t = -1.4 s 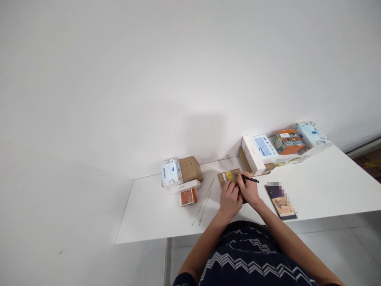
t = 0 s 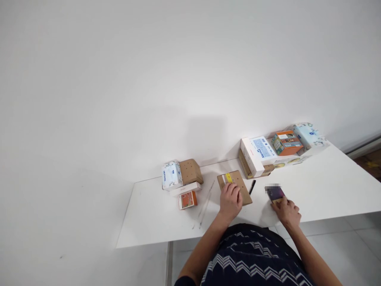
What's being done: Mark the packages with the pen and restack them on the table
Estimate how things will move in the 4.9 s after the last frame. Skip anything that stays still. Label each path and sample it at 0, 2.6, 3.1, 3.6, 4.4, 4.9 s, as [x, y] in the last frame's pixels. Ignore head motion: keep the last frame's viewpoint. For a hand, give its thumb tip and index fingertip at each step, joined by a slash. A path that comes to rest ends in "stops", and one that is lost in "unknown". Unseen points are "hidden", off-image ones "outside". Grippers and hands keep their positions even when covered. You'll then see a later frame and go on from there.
smartphone with picture case: [280, 199] [237, 188] [237, 189] [252, 192] [279, 200] [278, 198]
brown cardboard box with yellow tape: [235, 186] hidden hidden [229, 187] [233, 162] [233, 160]
right hand: [273, 201]/[283, 197] [239, 181]/[225, 180] [240, 182]/[226, 180] [257, 185]/[240, 184] [272, 200]/[276, 194] [275, 200]/[282, 195]

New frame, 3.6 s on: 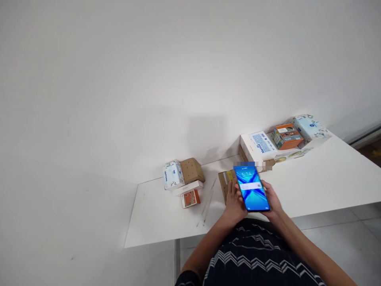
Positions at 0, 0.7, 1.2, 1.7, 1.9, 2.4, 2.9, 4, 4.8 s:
smartphone with picture case: [251, 188] [281, 194] stops
brown cardboard box with yellow tape: [229, 184] [233, 158] stops
small orange box: [190, 199] [190, 199] [190, 199] [195, 196] [216, 195] [233, 185] [237, 185] [257, 195] [263, 208]
left hand: [251, 203]/[249, 186] [238, 169]/[236, 157] [210, 187]/[203, 181] [201, 199]/[191, 194] [216, 198]/[208, 192] [221, 184]/[225, 179] [223, 184]/[228, 178] [251, 199]/[244, 181] [256, 207]/[252, 188]
right hand: [257, 181]/[241, 181] [274, 194]/[278, 188] [277, 194]/[284, 189] [266, 192]/[265, 187] [254, 196]/[252, 195] [247, 187]/[245, 171] [250, 188]/[247, 173] [269, 192]/[262, 184] [267, 203]/[264, 186]

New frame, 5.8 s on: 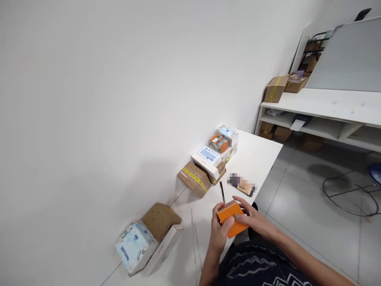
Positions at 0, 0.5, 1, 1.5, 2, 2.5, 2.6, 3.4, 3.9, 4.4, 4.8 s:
small orange box: [233, 218] [231, 217] [226, 216] [224, 216] [217, 214] [216, 215] [217, 214] [217, 217] [214, 218] [204, 211] [204, 215]
left hand: [231, 217]/[225, 205] [230, 217]/[224, 204] [224, 215]/[219, 203] [217, 220]/[211, 203] [205, 223]/[200, 206] [206, 228]/[199, 210] [208, 226]/[201, 209] [209, 232]/[204, 214] [207, 231]/[201, 214] [199, 225]/[192, 208] [199, 227]/[193, 211]
right hand: [236, 212]/[232, 198] [234, 211]/[232, 197] [230, 211]/[227, 196] [227, 209]/[224, 196] [222, 202]/[216, 193] [220, 202]/[212, 197] [220, 201]/[213, 196] [221, 199]/[213, 194] [218, 202]/[211, 194] [205, 196]/[201, 190] [208, 208]/[202, 194]

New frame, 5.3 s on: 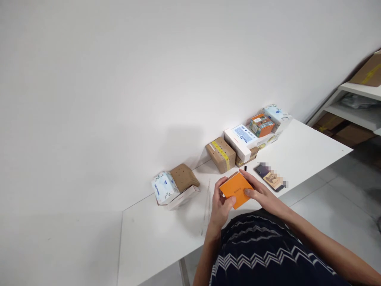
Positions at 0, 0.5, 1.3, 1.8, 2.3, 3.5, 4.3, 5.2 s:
black pen: [245, 169] [245, 169] [245, 169] [245, 169] [245, 169] [245, 169] [245, 169] [257, 186]
small orange box: [236, 190] [234, 190] [236, 192] [236, 192] [239, 189] [234, 193] [224, 188] [215, 183]
left hand: [234, 198]/[227, 180] [231, 197]/[225, 180] [236, 199]/[226, 181] [224, 193]/[225, 181] [216, 189]/[221, 181] [230, 203]/[218, 180] [226, 201]/[217, 186] [220, 196]/[211, 186]
right hand: [244, 188]/[238, 170] [241, 189]/[235, 171] [244, 187]/[236, 172] [244, 183]/[236, 171] [248, 176]/[233, 174] [240, 195]/[238, 169] [250, 173]/[247, 164] [250, 185]/[251, 188]

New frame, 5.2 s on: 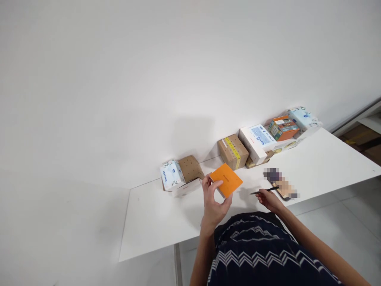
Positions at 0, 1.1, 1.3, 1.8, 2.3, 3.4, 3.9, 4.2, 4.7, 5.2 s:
black pen: [265, 191] [273, 202] [274, 196] [282, 199] [278, 201] [332, 223] [297, 208] [290, 204] [262, 176] [252, 193]
small orange box: [226, 180] [240, 187] [241, 185] [247, 186] [234, 189] [245, 190] [241, 190] [240, 189] [232, 183] [234, 183]
left hand: [229, 194]/[222, 183] [222, 185]/[222, 173] [225, 193]/[224, 175] [241, 214]/[225, 176] [233, 199]/[219, 181] [241, 205]/[240, 193] [239, 205]/[241, 194] [238, 204]/[240, 193] [231, 198]/[227, 186] [233, 197]/[229, 185]
right hand: [258, 189]/[258, 192] [256, 188]/[251, 176] [259, 184]/[255, 173] [257, 183]/[252, 180] [256, 181]/[248, 182] [270, 193]/[262, 190] [256, 191]/[249, 191] [253, 190]/[246, 191] [253, 181]/[257, 189] [258, 189]/[263, 191]

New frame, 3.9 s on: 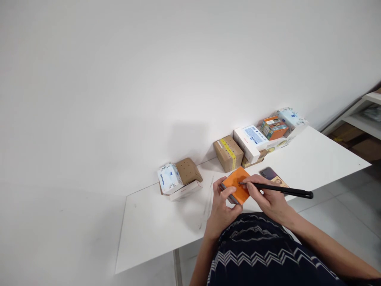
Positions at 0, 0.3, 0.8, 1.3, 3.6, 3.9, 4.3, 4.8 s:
black pen: [277, 188] [274, 187] [256, 172] [247, 189] stops
smartphone with picture case: [274, 180] [274, 180] [274, 180] [274, 180] [244, 200] [243, 199] [253, 192] [271, 184]
small orange box: [236, 186] [235, 185] [227, 181] [230, 181] hidden hidden [216, 177] [216, 177]
left hand: [235, 201]/[236, 189] [235, 201]/[235, 188] [227, 195]/[223, 183] [230, 195]/[225, 183] [234, 191]/[226, 180] [231, 190]/[224, 179] [221, 187]/[212, 177] [221, 186]/[211, 177]
right hand: [249, 185]/[243, 186] [246, 184]/[240, 186] [248, 179]/[252, 186] [255, 187]/[259, 189] [245, 183]/[224, 190] [244, 183]/[224, 188] [254, 182]/[239, 181] [266, 183]/[269, 181]

